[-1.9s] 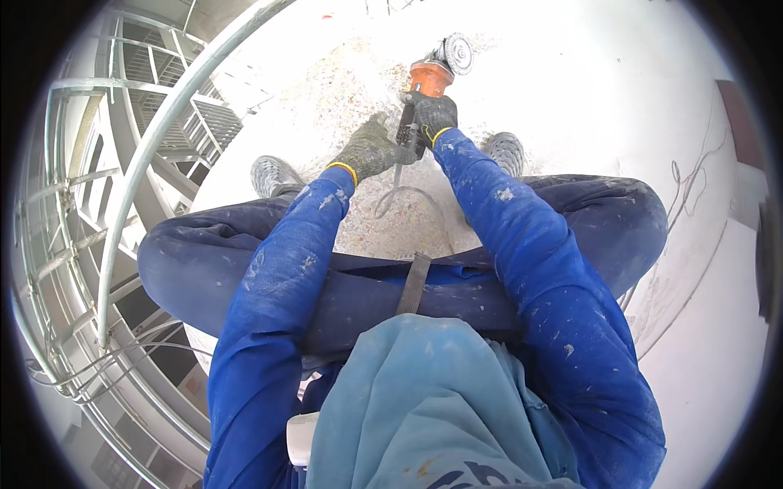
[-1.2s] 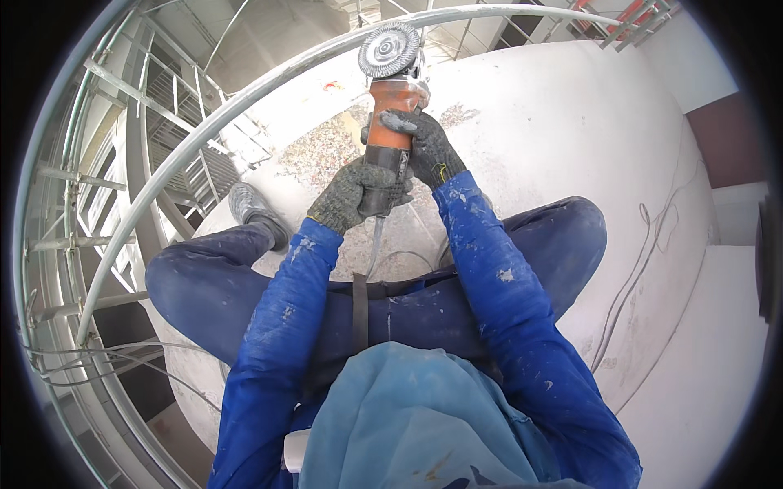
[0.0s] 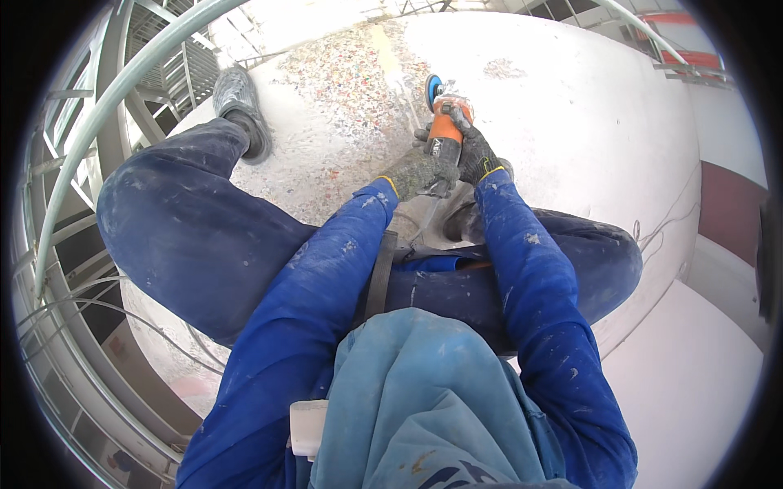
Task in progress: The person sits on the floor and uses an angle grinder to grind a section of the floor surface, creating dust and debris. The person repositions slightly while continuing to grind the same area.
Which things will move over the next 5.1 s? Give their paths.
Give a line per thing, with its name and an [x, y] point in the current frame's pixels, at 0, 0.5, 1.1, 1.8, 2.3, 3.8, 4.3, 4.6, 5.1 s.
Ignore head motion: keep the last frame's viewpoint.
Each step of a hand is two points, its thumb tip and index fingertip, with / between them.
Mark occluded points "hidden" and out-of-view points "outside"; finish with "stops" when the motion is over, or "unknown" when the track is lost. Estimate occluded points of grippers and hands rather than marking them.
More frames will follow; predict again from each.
orange angle grinder: [447, 126] [423, 135] [414, 126] [417, 120] [416, 120] [415, 119] [413, 117] stops
left hand: [455, 174]/[447, 170] [432, 187]/[421, 185] [425, 171]/[413, 169] [428, 170]/[422, 172] [424, 177]/[417, 175] [429, 175]/[424, 176] [428, 174]/[422, 176] stops
right hand: [455, 108]/[436, 118] [402, 142]/[414, 146] [391, 139]/[406, 137] [392, 142]/[403, 132] [396, 128]/[404, 130] stops

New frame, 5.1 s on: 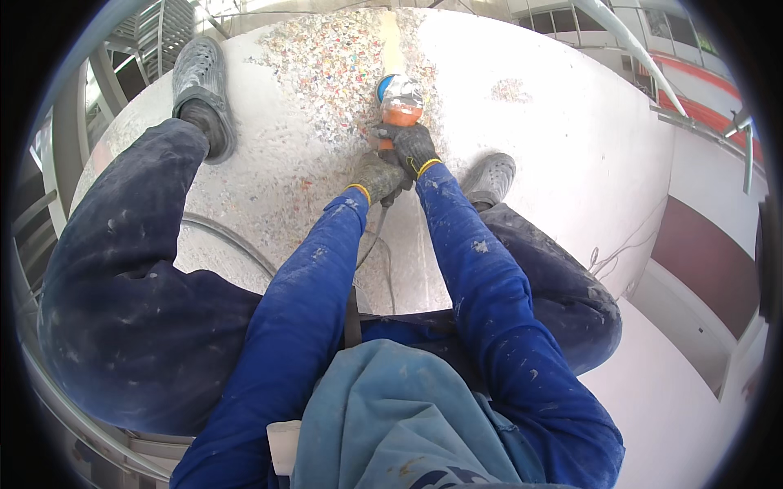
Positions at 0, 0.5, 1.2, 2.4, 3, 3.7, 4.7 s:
orange angle grinder: [400, 119] [411, 113] [421, 110] [408, 104] [401, 106] [411, 117] [402, 105]
left hand: [408, 184]/[403, 184] [414, 177]/[408, 175] [422, 175]/[417, 173] [417, 171]/[410, 170] [413, 173]/[406, 175] [421, 179]/[415, 182] [417, 166]/[410, 170]
right hand: [378, 129]/[387, 131] [388, 122]/[398, 122] [396, 119]/[406, 122] [384, 116]/[396, 116] [379, 119]/[389, 119] [389, 128]/[400, 126] [379, 121]/[393, 116]

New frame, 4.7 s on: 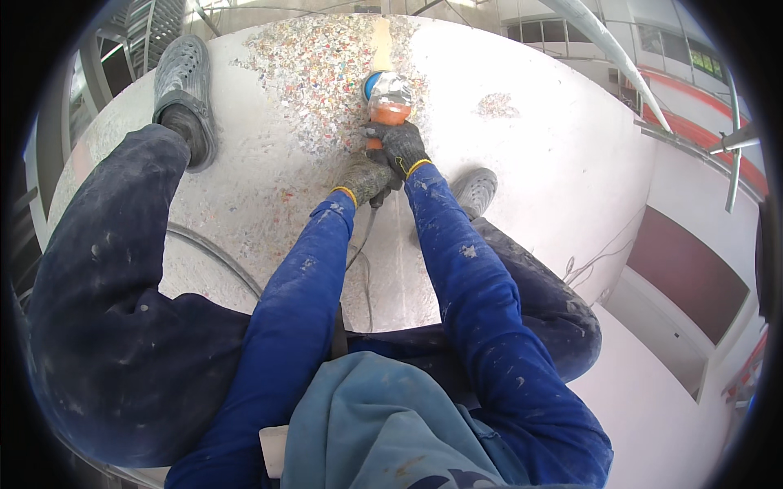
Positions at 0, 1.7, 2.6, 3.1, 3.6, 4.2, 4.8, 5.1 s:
orange angle grinder: [388, 116] [394, 118] [393, 129] [397, 117] [394, 118] [401, 117] [397, 116] [404, 124]
right hand: [363, 132]/[377, 127] [373, 121]/[379, 121] [370, 140]/[381, 136] [376, 124]/[381, 126] [373, 128]/[382, 129] [376, 127]/[387, 125] [373, 130]/[383, 128] [380, 136]/[390, 133]

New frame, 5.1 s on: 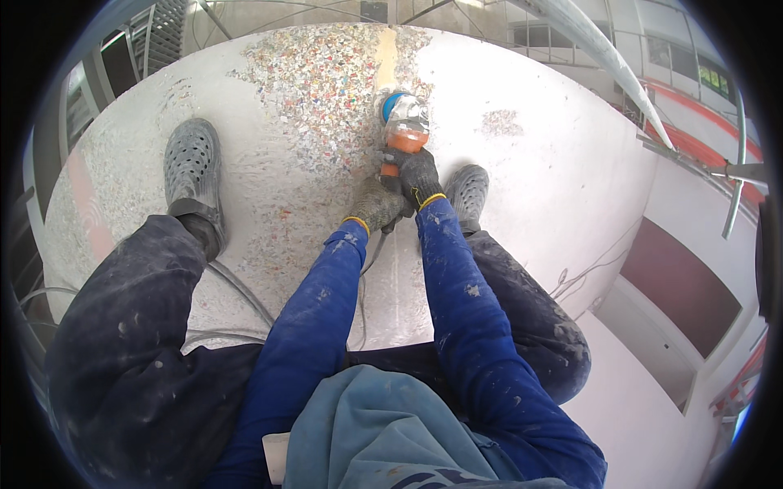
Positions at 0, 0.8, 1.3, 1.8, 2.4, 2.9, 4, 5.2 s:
orange angle grinder: [405, 142] [400, 126] [400, 136] [405, 132] [401, 127] [391, 117] stops
left hand: [409, 210]/[402, 206] [408, 193]/[399, 187] [408, 201]/[400, 199] [411, 196]/[403, 192] [405, 190]/[397, 185] [399, 177]/[392, 178] [395, 186]/[389, 185] [396, 179]/[388, 183]
right hand: [380, 153]/[391, 148] [377, 137]/[384, 136] [376, 143]/[386, 141] [379, 145]/[388, 135] [375, 137]/[387, 135] [366, 128]/[380, 128] [363, 141]/[377, 134] [363, 135]/[376, 127]

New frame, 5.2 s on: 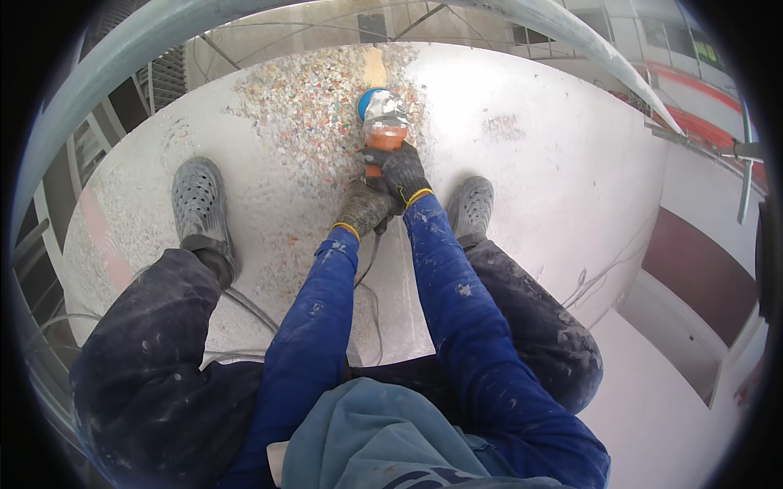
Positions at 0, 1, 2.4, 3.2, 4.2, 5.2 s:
orange angle grinder: [385, 139] [395, 138] [391, 136] [390, 130] [394, 127] [400, 128]
left hand: [397, 198]/[390, 202] [403, 199]/[397, 199] [404, 191]/[397, 189] stops
right hand: [361, 157]/[374, 147] [373, 157]/[386, 149] [369, 154]/[384, 145] [368, 143]/[382, 137] [366, 151]/[383, 136] [371, 150]/[387, 137]

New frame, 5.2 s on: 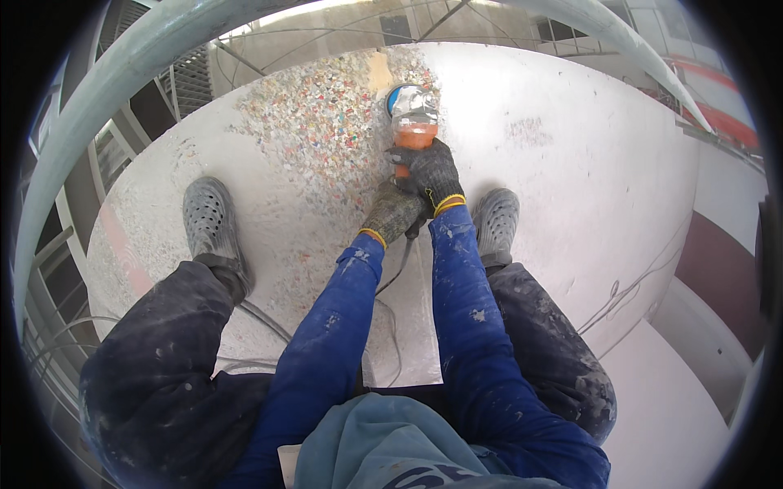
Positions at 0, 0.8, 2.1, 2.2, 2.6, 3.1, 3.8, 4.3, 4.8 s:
orange angle grinder: [415, 137] [401, 133] [403, 120] [407, 119] [398, 114] [400, 104] [394, 101] [400, 110] [385, 113]
left hand: [423, 199]/[415, 198] [417, 194]/[411, 194] [419, 181]/[416, 186] [421, 182]/[417, 187] [419, 179]/[414, 182] [417, 169]/[411, 171] [414, 166]/[409, 173] [417, 174]/[409, 178] [406, 174]/[400, 178]
right hand: [384, 162]/[402, 147] [378, 153]/[398, 144] [377, 138]/[401, 134] [378, 138]/[402, 133] [373, 141]/[398, 126] [372, 126]/[401, 117] [365, 123]/[390, 117] [372, 130]/[391, 126] [358, 137]/[379, 123]

